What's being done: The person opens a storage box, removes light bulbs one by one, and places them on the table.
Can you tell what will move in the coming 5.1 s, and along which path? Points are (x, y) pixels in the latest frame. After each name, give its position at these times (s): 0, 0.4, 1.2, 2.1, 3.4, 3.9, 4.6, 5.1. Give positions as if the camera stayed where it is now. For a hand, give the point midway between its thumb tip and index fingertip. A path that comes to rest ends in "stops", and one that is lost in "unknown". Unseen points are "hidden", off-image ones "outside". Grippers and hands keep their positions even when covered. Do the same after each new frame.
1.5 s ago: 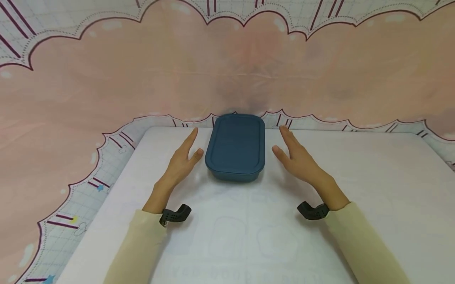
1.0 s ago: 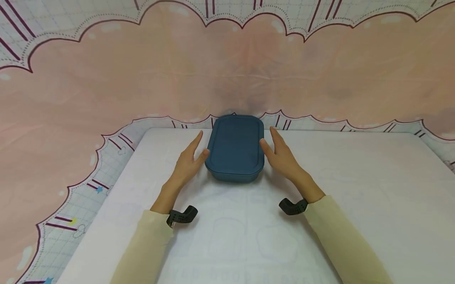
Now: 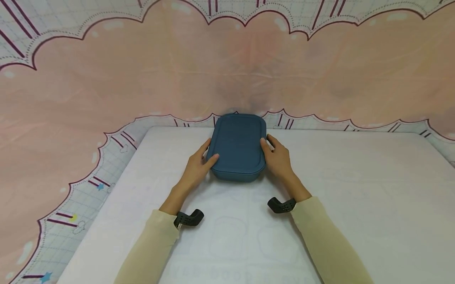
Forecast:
blue box lid: (238, 144) (238, 144) (239, 142) (237, 137) (211, 139) (201, 141) (188, 142) (175, 146)
left hand: (209, 146) (209, 147) (211, 146) (208, 140) (180, 138) (168, 142) (153, 145) (140, 149)
right hand: (260, 137) (260, 138) (263, 136) (262, 130) (234, 133) (224, 133) (210, 136) (198, 141)

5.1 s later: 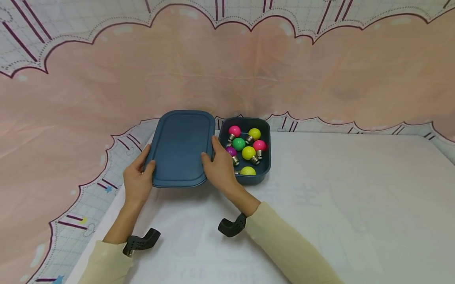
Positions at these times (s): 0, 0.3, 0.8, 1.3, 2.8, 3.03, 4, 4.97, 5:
blue box lid: (181, 148) (177, 150) (172, 153) (174, 157) (181, 164) stops
left hand: (147, 151) (142, 152) (137, 155) (140, 160) (151, 167) (151, 167) (151, 160) (214, 151) (215, 151)
right hand: (203, 144) (199, 147) (191, 154) (189, 161) (193, 166) (192, 166) (184, 164) (240, 141) (241, 141)

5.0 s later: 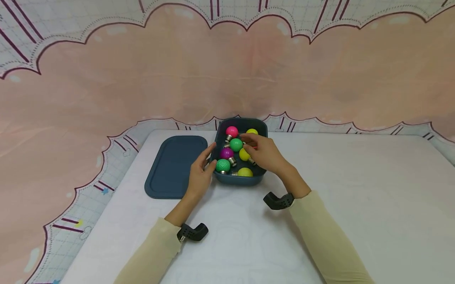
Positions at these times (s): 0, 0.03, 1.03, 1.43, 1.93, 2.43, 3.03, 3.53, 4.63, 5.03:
yellow light bulb: (245, 155) (245, 155) (245, 155) (245, 157) (245, 157) (245, 158) (245, 157) (245, 146) (260, 133) (272, 130)
right hand: (237, 142) (238, 142) (239, 147) (238, 150) (237, 156) (238, 157) (237, 156) (237, 146) (254, 131) (265, 128)

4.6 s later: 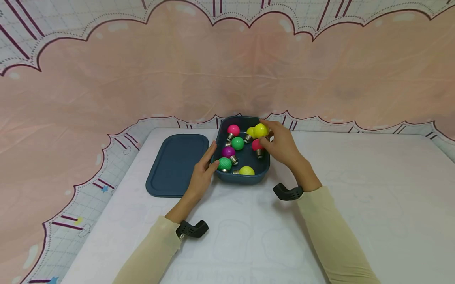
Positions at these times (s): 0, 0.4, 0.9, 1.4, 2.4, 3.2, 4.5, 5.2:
yellow light bulb: (262, 131) (274, 128) (285, 127) (288, 133) (284, 141) stops
right hand: (255, 129) (267, 126) (278, 125) (282, 130) (278, 138) stops

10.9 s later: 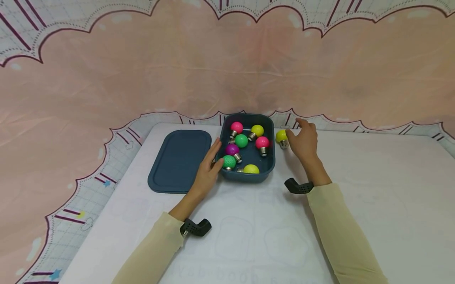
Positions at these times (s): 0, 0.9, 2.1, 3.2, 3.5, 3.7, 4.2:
pink light bulb: (262, 144) (262, 144) (255, 146) (253, 148) (253, 148) (254, 150) (252, 145)
right hand: (288, 124) (266, 123) (253, 137) (246, 147) (246, 149) (246, 151) (245, 145)

